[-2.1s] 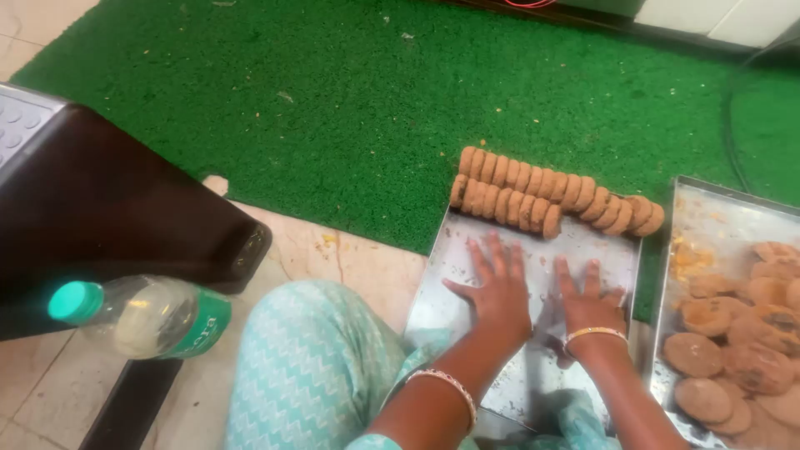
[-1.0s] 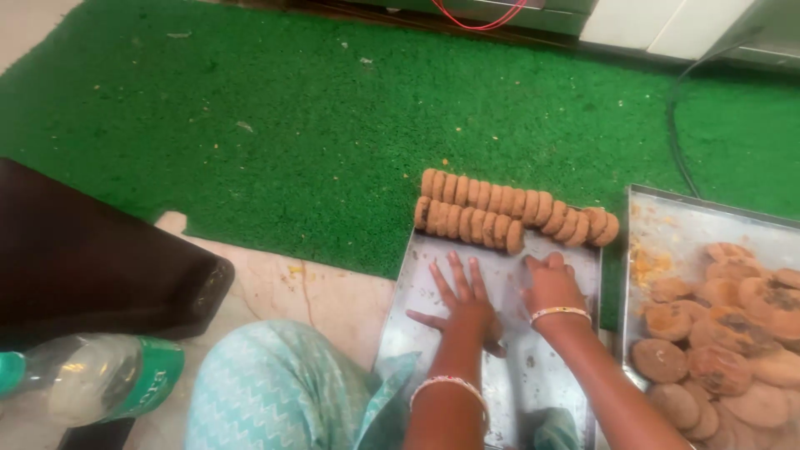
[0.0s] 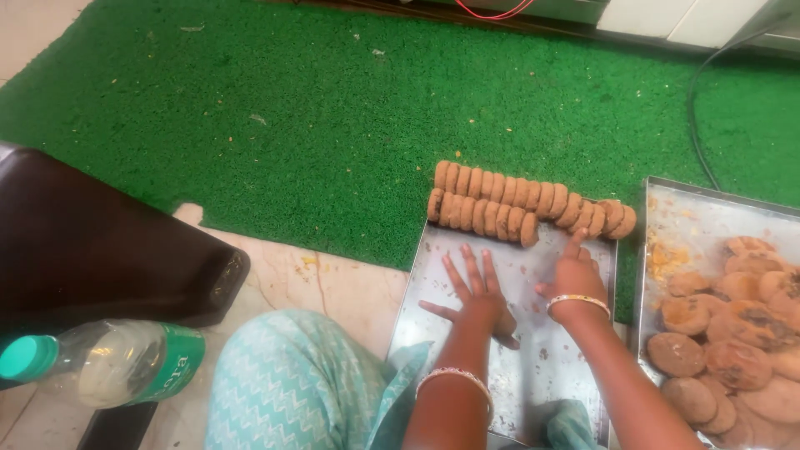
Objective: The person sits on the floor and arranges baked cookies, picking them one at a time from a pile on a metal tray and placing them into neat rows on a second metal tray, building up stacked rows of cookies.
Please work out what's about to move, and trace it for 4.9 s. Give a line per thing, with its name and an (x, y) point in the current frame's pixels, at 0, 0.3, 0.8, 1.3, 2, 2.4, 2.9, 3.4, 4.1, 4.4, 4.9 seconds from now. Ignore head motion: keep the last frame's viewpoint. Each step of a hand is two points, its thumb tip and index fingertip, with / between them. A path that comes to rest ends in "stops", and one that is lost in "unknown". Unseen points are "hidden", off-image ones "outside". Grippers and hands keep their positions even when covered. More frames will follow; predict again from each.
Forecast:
left hand: (521, 343)/(480, 251) (524, 340)/(481, 249) (524, 342)/(483, 249) (523, 344)/(482, 250) (517, 354)/(484, 260) (513, 353)/(486, 271) (510, 355)/(486, 282) (515, 356)/(484, 271) (504, 372)/(480, 269) stops
right hand: (538, 290)/(586, 228) (536, 288)/(595, 224) (540, 285)/(607, 224) (542, 286)/(623, 230) (488, 274)/(478, 224) (480, 282)/(437, 217) (472, 262)/(449, 200) (477, 270)/(462, 203) (490, 265)/(472, 203) (489, 265)/(483, 202) (493, 266)/(498, 205)

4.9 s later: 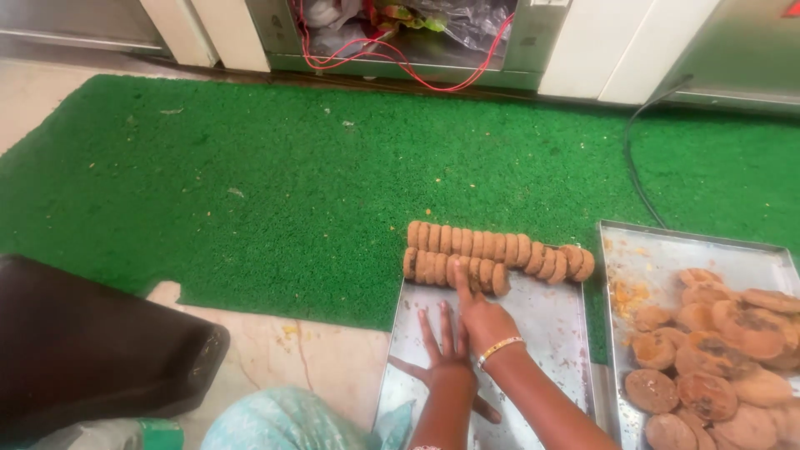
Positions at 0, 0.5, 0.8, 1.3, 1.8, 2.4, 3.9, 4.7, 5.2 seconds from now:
left hand: (491, 427)/(463, 321) (496, 424)/(461, 313) (497, 423)/(461, 310) (503, 423)/(463, 310) (506, 425)/(464, 314) (489, 378)/(463, 317) (520, 309)/(498, 294) (518, 276)/(528, 261) (508, 267)/(515, 262)
right hand: (468, 320)/(466, 261) (479, 317)/(479, 261) (490, 317)/(483, 260) (489, 333)/(493, 261) (497, 345)/(495, 272) (505, 345)/(508, 303) (589, 317)/(600, 275) (528, 287)/(546, 270) (512, 287)/(520, 266)

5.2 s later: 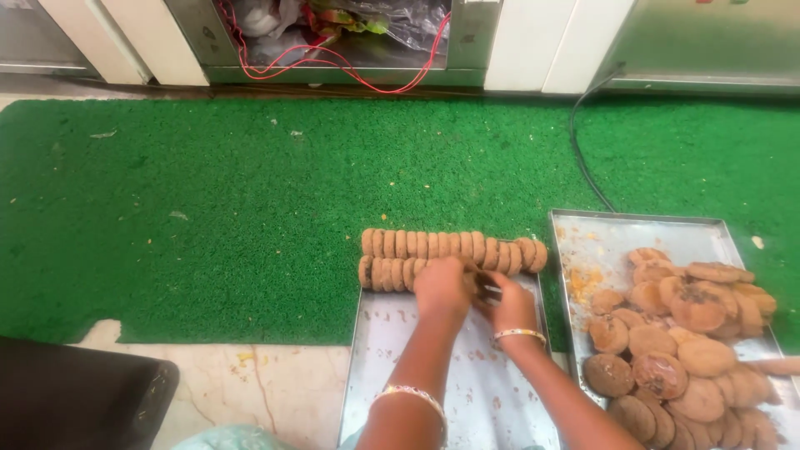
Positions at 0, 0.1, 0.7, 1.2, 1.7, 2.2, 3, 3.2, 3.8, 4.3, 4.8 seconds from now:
dark-spotted brown cookie: (698, 309) (698, 309) (698, 309) (698, 309) (698, 309) (698, 309) (714, 313) (707, 310) (586, 285) (490, 287) (483, 287)
left hand: (467, 277)/(473, 272) (468, 278)/(471, 273) (462, 299)/(472, 274) (480, 304)/(473, 300) (500, 286)/(501, 279) (538, 303)/(550, 296) (699, 323)/(675, 292) (700, 315)/(668, 295) (581, 282)/(568, 267) (485, 282)/(480, 273) (478, 285)/(479, 267)
right hand: (474, 296)/(480, 274) (473, 294)/(478, 275) (503, 295)/(508, 283) (534, 285)/(534, 266) (522, 281)/(538, 247) (575, 278)/(584, 260) (748, 331)/(728, 290) (757, 326)/(722, 289) (586, 309)/(593, 265) (486, 309)/(491, 268) (485, 298)/(494, 278)

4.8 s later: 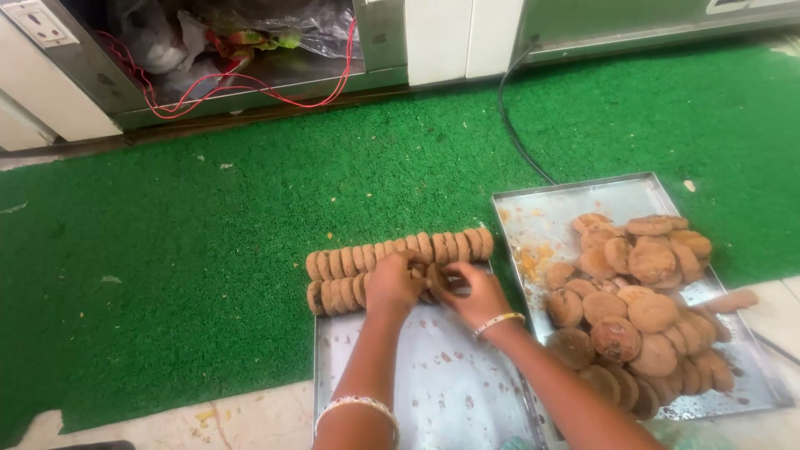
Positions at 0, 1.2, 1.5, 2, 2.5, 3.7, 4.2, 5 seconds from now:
left hand: (426, 281)/(424, 263) (438, 284)/(437, 267) (426, 287)/(433, 257) (432, 294)/(434, 266) (435, 295)/(435, 268) (441, 300)/(447, 283) (481, 309)/(492, 288) (544, 310)/(546, 287)
right hand: (437, 292)/(444, 270) (442, 284)/(446, 270) (455, 290)/(456, 279) (456, 307)/(459, 296) (460, 315)/(462, 303) (554, 304)/(559, 287) (557, 308)/(566, 295) (576, 308)/(554, 274)

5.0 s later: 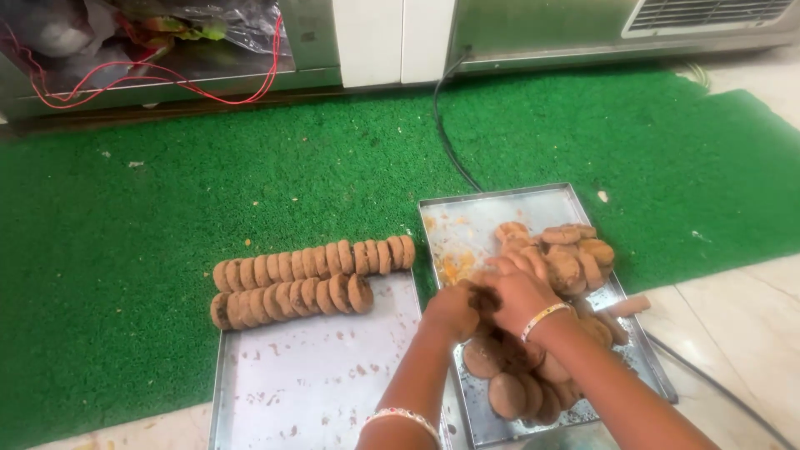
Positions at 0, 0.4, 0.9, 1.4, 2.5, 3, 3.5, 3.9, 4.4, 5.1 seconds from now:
round golden-brown cookie: (481, 300) (482, 301) (470, 289) (404, 286) hidden hidden hidden hidden (376, 284) (376, 284)
small light-brown cookie: (476, 278) (476, 278) (476, 278) (476, 278) (476, 278) (476, 278) (476, 278) (476, 278) (477, 261) (478, 267)
left hand: (468, 313)/(472, 291) (489, 329)/(483, 297) (467, 286)/(460, 275) (394, 275)/(390, 266) (379, 281)/(378, 270) (378, 281)/(377, 271) (375, 274)/(380, 258) (375, 278)/(381, 259) (480, 302)/(474, 265) (481, 273)/(464, 266)
right hand: (496, 311)/(478, 278) (487, 306)/(471, 291) (476, 288)/(473, 276) (400, 303)/(403, 281) (386, 316)/(390, 293) unknown

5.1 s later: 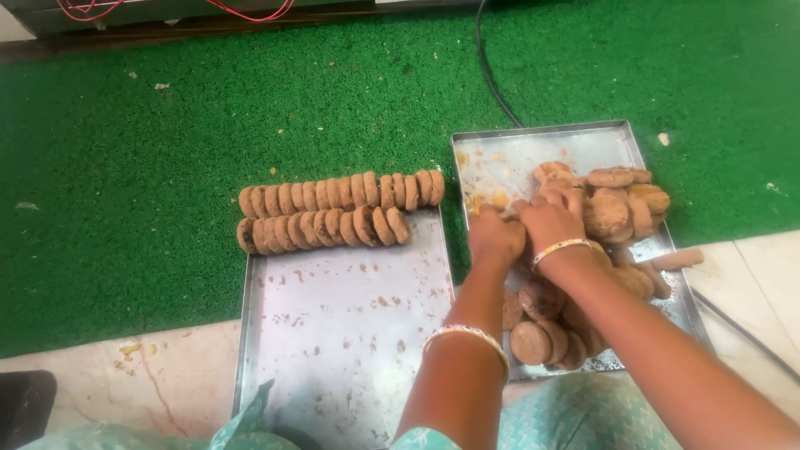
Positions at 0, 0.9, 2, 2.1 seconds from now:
small light-brown cookie: (512, 214) (513, 201) (411, 228) (412, 226)
left hand: (515, 220)/(497, 211) (508, 197)/(502, 202) (399, 221)/(401, 209) (398, 220)/(399, 209)
right hand: (527, 225)/(517, 207) (505, 215)/(516, 191) (417, 227)/(428, 221) (417, 225)/(427, 219)

